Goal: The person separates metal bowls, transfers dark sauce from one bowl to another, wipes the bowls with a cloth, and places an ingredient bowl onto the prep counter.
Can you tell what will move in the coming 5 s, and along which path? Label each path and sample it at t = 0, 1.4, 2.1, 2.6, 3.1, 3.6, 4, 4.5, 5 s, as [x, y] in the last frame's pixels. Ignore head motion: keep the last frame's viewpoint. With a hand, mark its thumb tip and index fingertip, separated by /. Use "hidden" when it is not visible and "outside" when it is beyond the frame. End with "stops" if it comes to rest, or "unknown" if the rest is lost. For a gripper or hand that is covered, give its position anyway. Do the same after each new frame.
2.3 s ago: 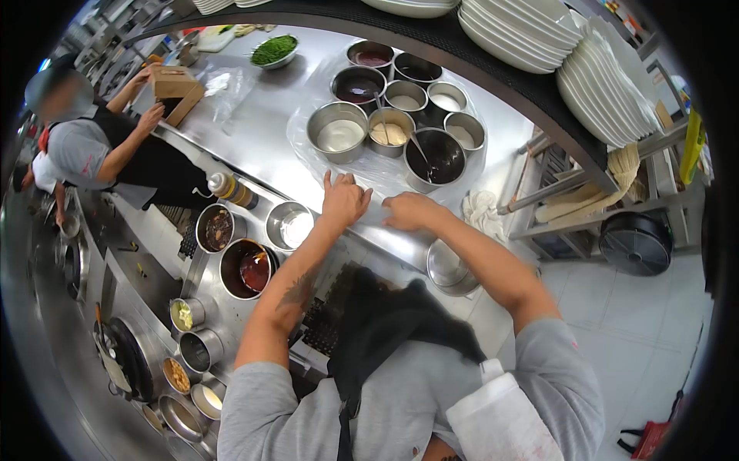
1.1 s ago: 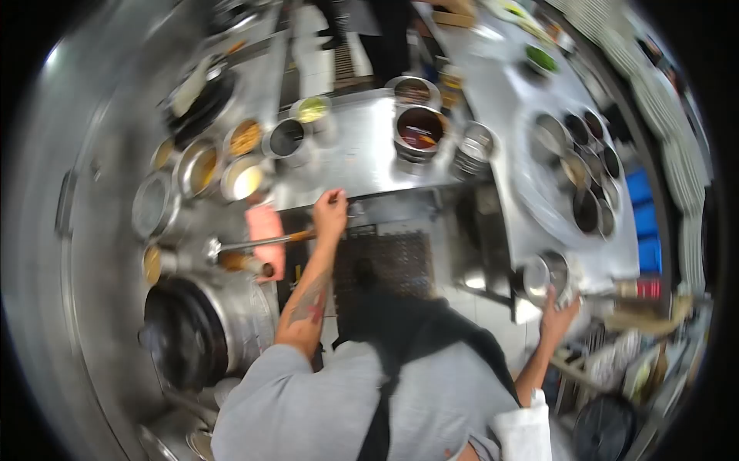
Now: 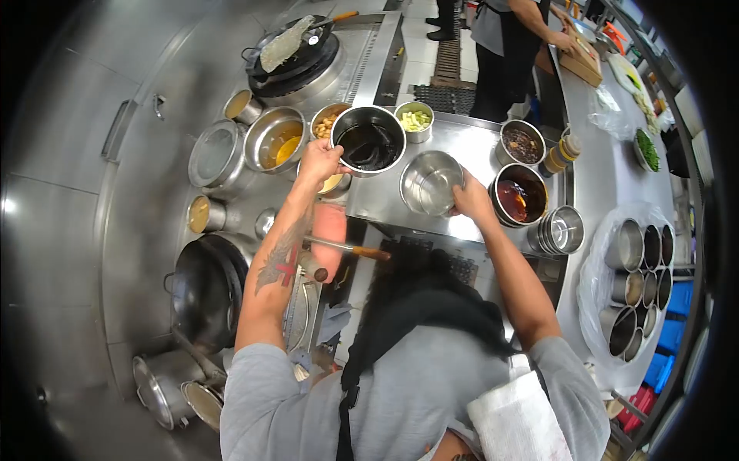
steel bowl: [432, 183] [409, 164] [411, 167] [412, 166] [414, 164] [413, 162] [411, 164] [405, 164] [397, 174]
steel bowl with dark sauce: [367, 139] [372, 134] [380, 136] [385, 137] [393, 137] [396, 137] [397, 141] [393, 143] [358, 140]
left hand: [341, 147]/[343, 153] [342, 132]/[336, 140] [348, 132]/[340, 139] [354, 131]/[351, 137] [365, 130]/[359, 135] [373, 128]/[366, 130] [379, 130]/[373, 126] [381, 139]/[378, 135] [323, 135]/[323, 138]
right hand: [459, 187]/[458, 167] [441, 168]/[436, 152] [440, 172]/[436, 158] [441, 172]/[436, 158] [443, 169]/[436, 155] [441, 166]/[437, 154] [437, 166]/[431, 154] [430, 166]/[422, 153] [426, 179]/[420, 165]

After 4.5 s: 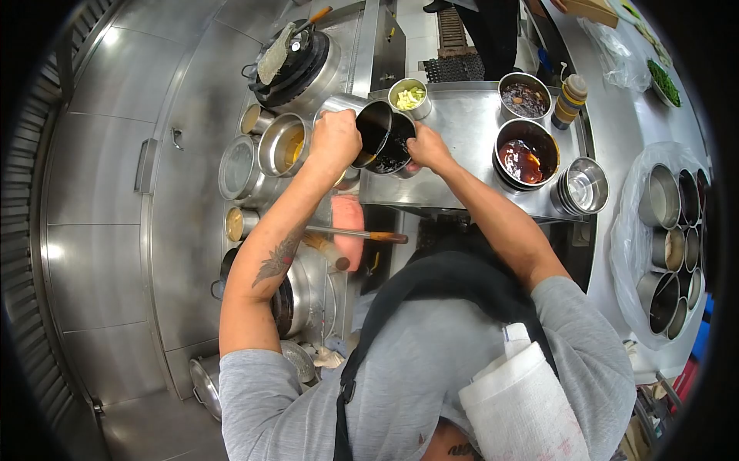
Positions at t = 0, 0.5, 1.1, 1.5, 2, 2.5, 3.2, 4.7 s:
steel bowl: [395, 144] [390, 156] [438, 200] [559, 315] [609, 340] [614, 337] [614, 337] [600, 360]
steel bowl with dark sauce: [363, 129] [335, 133] [383, 89] [528, 131] [531, 151] stops
white cloth: hidden [620, 363] [620, 363] [620, 363] [620, 363] [620, 358] [583, 424] [606, 375]
left hand: [351, 128]/[348, 124] [303, 137]/[304, 139] [336, 96]/[346, 102] [503, 122]/[502, 125] [541, 255]/[532, 255] [559, 402]/[572, 388] [581, 407]/[599, 391] [614, 337]/[621, 333]
right hand: [415, 141]/[407, 130] [414, 156]/[409, 142] [461, 222]/[461, 200] [562, 350]/[574, 331] [604, 368]/[615, 355] [607, 379]/[625, 374] [579, 435]/[592, 426] [604, 386]/[612, 379]

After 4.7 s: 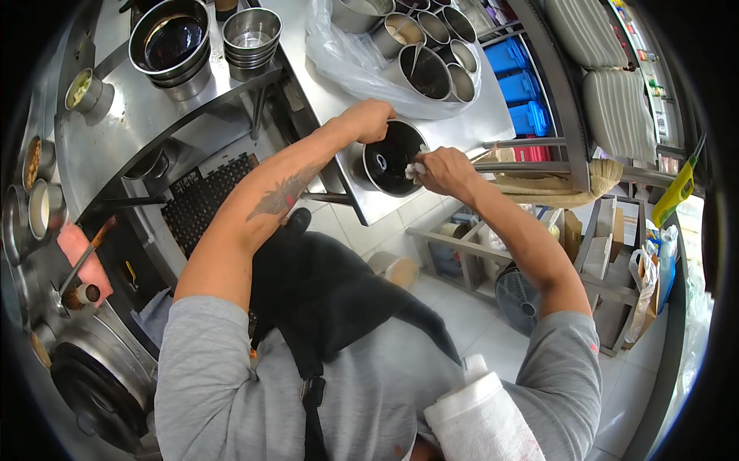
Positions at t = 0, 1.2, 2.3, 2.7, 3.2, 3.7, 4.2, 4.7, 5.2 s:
steel bowl: [391, 158] [394, 154] [398, 158] [395, 97] [388, 21] [380, 35] [380, 36] [372, 39] [376, 44]
white cloth: [416, 169] [457, 226] [476, 206] [469, 158] [464, 131] stops
clear plastic bag: [364, 69] [364, 69] [364, 69] [364, 69] [375, 84] [373, 85] [329, 68] [356, 89] [356, 89]
left hand: [384, 126]/[391, 120] [377, 128]/[377, 121] [367, 147]/[377, 124] [346, 76]/[358, 54] [350, 14]/outside [345, 21]/[338, 22] [304, 25]/[291, 21] [345, 23]/[344, 19] [367, 18]/[352, 14]
right hand: [422, 173]/[425, 162] [450, 219]/[450, 208] [463, 196]/[461, 181] [427, 151]/[441, 135] [354, 90]/[357, 71] [358, 102]/[358, 85] [366, 87]/[374, 68] [417, 93]/[447, 75] [460, 76]/[482, 91]

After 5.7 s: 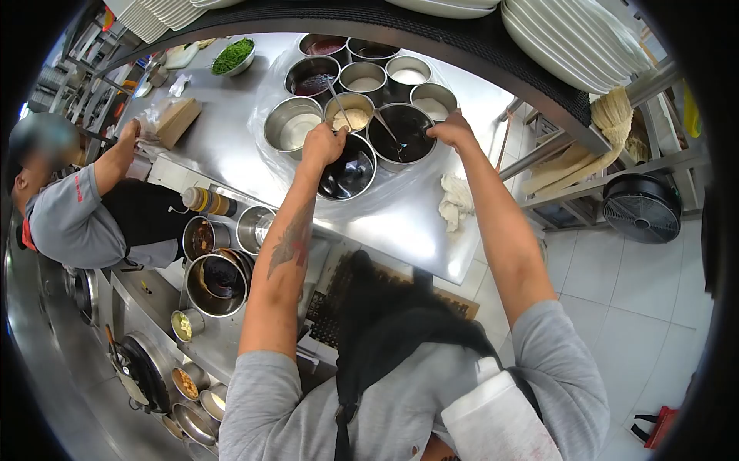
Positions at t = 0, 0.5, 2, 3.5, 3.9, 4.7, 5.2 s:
white cloth: [455, 202] [455, 202] [445, 237] [420, 240] [433, 213] [476, 199] [488, 285]
steel bowl of golden food pieces: [188, 381] [188, 381] [188, 381] [182, 371] [349, 328] [447, 246] [452, 247]
left hand: [344, 128]/[331, 126] [346, 133]/[340, 127] [345, 274]/[335, 266] [192, 386]/[190, 381] [338, 357]/[341, 348] [430, 216]/[428, 209] [427, 228]/[419, 229]
right hand: [426, 130]/[450, 119] [439, 133]/[443, 124] [450, 256]/[444, 233] [409, 268]/[410, 256] [430, 227]/[439, 200] [485, 201]/[470, 189] [487, 275]/[480, 264]

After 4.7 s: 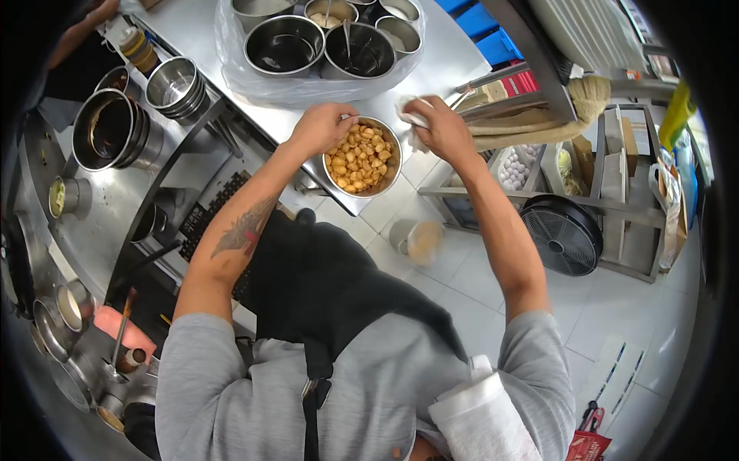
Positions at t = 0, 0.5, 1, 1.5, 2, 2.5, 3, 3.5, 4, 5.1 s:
white cloth: [412, 119] [395, 214] [396, 135] [467, 249] [508, 192] [459, 220] [401, 224] [457, 155] [379, 201] [367, 143]
steel bowl of golden food pieces: [361, 157] [366, 155] [367, 167] [386, 158] [508, 207] [486, 219] [465, 210] [480, 200] [475, 156] [298, 126]
left hand: [355, 119]/[355, 114] [347, 128]/[338, 128] [367, 129]/[366, 123] [347, 145]/[350, 119] [442, 186]/[450, 157] [436, 186]/[450, 156] [417, 181]/[413, 154] [437, 151]/[447, 138] [412, 127]/[417, 116] [237, 127]/[242, 84]
right hand: [420, 128]/[410, 108] [395, 205]/[390, 191] [402, 146]/[393, 141] [496, 256]/[476, 234] [516, 223]/[534, 212] [489, 247]/[493, 227] [465, 218]/[446, 202] [492, 167]/[465, 155] [415, 213]/[416, 196] [403, 140]/[404, 128]

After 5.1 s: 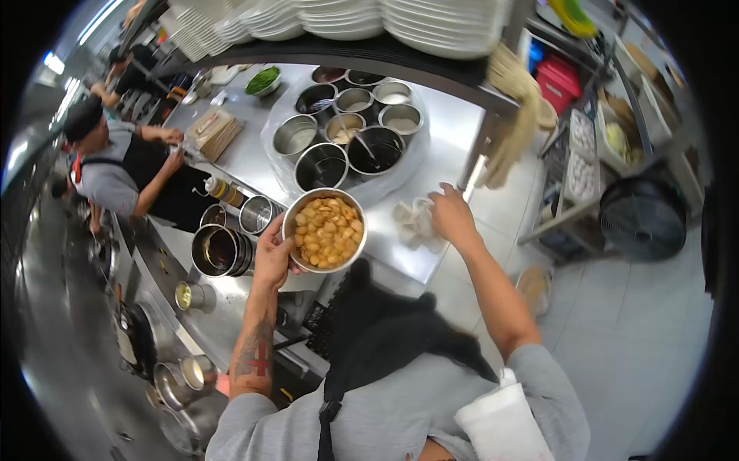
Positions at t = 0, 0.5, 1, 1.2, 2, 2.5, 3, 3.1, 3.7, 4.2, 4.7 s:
steel bowl with dark sauce: [217, 250] [217, 250] [217, 250] [217, 250] [217, 250] [217, 250] [217, 250] [217, 250] [216, 251] [233, 255] [233, 255]
white cloth: [415, 220] [407, 226] [407, 226] [407, 226] [407, 226] [407, 226] [390, 226] [404, 225] stops
steel bowl of golden food pieces: [324, 230] [293, 123] [263, 90] [269, 92] [277, 116] stops
clear plastic bag: [369, 187] [369, 187] [293, 161] [295, 162] [294, 170] [308, 174] [298, 181] stops
left hand: [294, 240]/[291, 212] [260, 96]/[255, 101] [274, 112]/[281, 116] [271, 113]/[279, 114] [260, 108]/[266, 110] [266, 122]/[266, 129] [217, 181]/[228, 174] [259, 239]/[270, 234] [203, 270]/[206, 273] [198, 267]/[207, 271] [210, 242]/[218, 246]
right hand: [420, 210]/[422, 199] [312, 114]/[311, 114] [275, 82]/[280, 82] [281, 80]/[285, 82] [290, 102]/[285, 96] [283, 97]/[290, 84] [383, 202]/[387, 198] [405, 227]/[407, 223] [338, 275]/[334, 264] [258, 258]/[266, 245] [258, 222]/[283, 219]

